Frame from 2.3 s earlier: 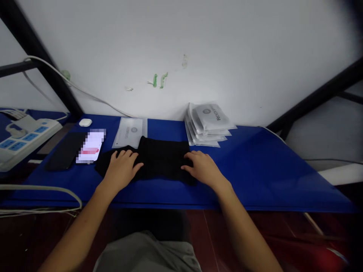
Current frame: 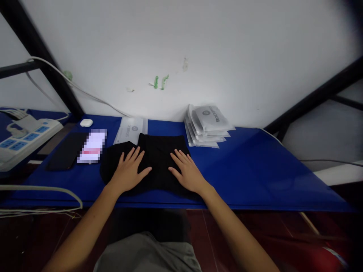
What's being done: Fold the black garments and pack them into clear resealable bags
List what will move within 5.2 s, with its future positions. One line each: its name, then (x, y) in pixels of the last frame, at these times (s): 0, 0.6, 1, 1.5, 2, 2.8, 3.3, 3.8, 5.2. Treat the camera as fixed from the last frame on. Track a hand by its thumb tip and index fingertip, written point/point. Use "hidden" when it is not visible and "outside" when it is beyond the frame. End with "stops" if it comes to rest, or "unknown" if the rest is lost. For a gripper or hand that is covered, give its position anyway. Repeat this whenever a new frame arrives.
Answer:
left hand: (150, 167)/(144, 151) (144, 183)/(144, 168) (132, 188)/(142, 177) (126, 184)/(135, 181) (123, 189)/(130, 190) (147, 165)/(148, 154) (150, 179)/(147, 161) (139, 174)/(147, 164) (129, 166)/(134, 163)
right hand: (169, 168)/(169, 154) (175, 186)/(172, 173) (182, 191)/(172, 183) (191, 185)/(182, 183) (191, 189)/(185, 189) (183, 169)/(183, 156) (173, 182)/(172, 165) (171, 181)/(171, 166) (192, 164)/(186, 161)

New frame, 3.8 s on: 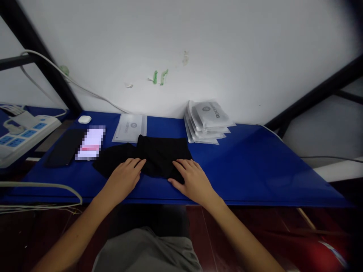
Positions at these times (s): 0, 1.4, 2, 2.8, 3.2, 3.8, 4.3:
black garment: (151, 158) (159, 160) (154, 158) (159, 159) (160, 159) (157, 159) (150, 159)
left hand: (138, 171)/(146, 160) (127, 163)/(133, 160) (155, 167)/(151, 151) (150, 162)/(152, 153) (150, 162)/(152, 153) (129, 161)/(131, 150) (129, 160)/(130, 151)
right hand: (170, 178)/(170, 163) (191, 161)/(185, 157) (174, 167)/(173, 153) (195, 157)/(201, 158) (197, 157)/(201, 155) (189, 151)/(194, 143) (163, 166)/(163, 150)

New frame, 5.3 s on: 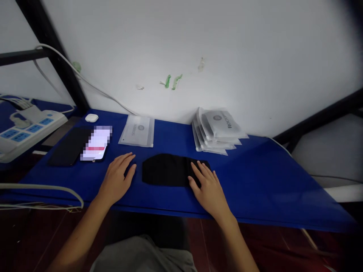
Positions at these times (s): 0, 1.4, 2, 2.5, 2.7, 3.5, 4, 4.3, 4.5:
black garment: (175, 170) (177, 171) (171, 169) (155, 167) (152, 171) (163, 171) (175, 170) stops
left hand: (134, 165)/(136, 156) (135, 165)/(136, 157) (134, 165)/(135, 156) (122, 157)/(125, 154) (123, 158)/(125, 154) (128, 161)/(130, 157) (132, 163)/(134, 159) (142, 169)/(144, 160) (151, 170)/(153, 160)
right hand: (189, 177)/(190, 163) (203, 174)/(208, 176) (191, 167)/(191, 162) (143, 189)/(142, 178) (151, 174)/(152, 157) (151, 177)/(153, 162) (164, 175)/(165, 160) (170, 175)/(169, 160) (173, 175)/(171, 161)

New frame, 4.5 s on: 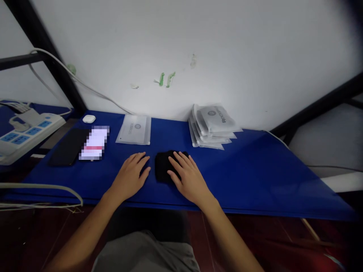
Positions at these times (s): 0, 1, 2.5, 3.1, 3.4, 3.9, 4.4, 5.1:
black garment: (171, 166) (174, 163) (185, 164) (185, 164) (178, 161) (174, 162) (177, 159) (172, 159)
clear resealable bag with logo: (134, 129) (135, 129) (152, 142) (152, 147) (145, 141) (143, 138) stops
left hand: (148, 166)/(150, 157) (152, 143)/(149, 140) (141, 151)/(142, 152) (142, 145)/(144, 144) stops
right hand: (170, 170)/(168, 157) (168, 169)/(169, 155) (158, 157)/(154, 154) (156, 164)/(154, 166) (162, 162)/(163, 160) (165, 166)/(171, 158) (167, 173)/(161, 162) (170, 165)/(176, 153)

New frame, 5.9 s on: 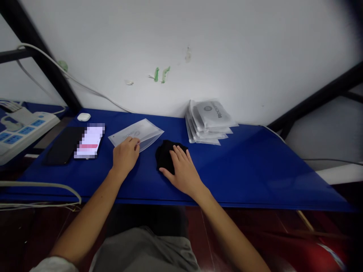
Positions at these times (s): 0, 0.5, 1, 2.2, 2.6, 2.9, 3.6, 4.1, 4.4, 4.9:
black garment: (169, 156) (168, 157) (167, 159) (166, 165) (165, 165) (164, 165) (164, 164) (162, 162) (163, 161) (164, 168)
clear resealable bag with logo: (137, 134) (137, 134) (137, 134) (137, 134) (137, 134) (137, 134) (144, 138) (145, 137) (144, 138) (147, 141)
left hand: (137, 144)/(139, 143) (137, 144)/(140, 143) (137, 144)/(140, 143) (137, 144)/(140, 144) (138, 145)/(140, 144) (138, 144)/(140, 144) (147, 145)/(145, 146) (149, 145)/(147, 147) (148, 147)/(147, 149) (147, 149)/(146, 153)
right hand: (160, 168)/(167, 150) (161, 171)/(165, 153) (161, 177)/(163, 153) (175, 180)/(163, 158) (165, 179)/(163, 160) (162, 182)/(162, 160) (174, 168)/(163, 157) (162, 174)/(163, 158) (171, 164)/(162, 154) (173, 173)/(160, 170)

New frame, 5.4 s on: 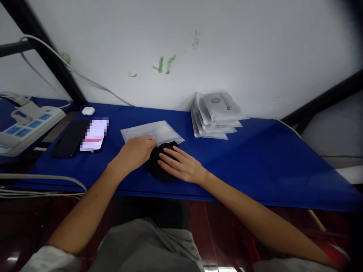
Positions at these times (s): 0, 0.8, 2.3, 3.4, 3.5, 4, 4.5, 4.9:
black garment: (163, 160) (158, 151) (147, 136) (151, 141) (150, 141) (155, 139) (157, 137) (160, 135)
left hand: (152, 145)/(154, 151) (145, 146)/(150, 147) (134, 149)/(142, 147) (131, 155)/(140, 151) (132, 154)/(140, 152) (128, 138)/(139, 138) (132, 135)/(143, 137) (132, 134)/(143, 136)
right hand: (169, 165)/(158, 164) (168, 149)/(155, 141) (149, 141)/(143, 129) (161, 157)/(157, 149) (160, 157)/(157, 149) (172, 146)/(165, 145) (172, 144)/(170, 145) (181, 139)/(179, 139)

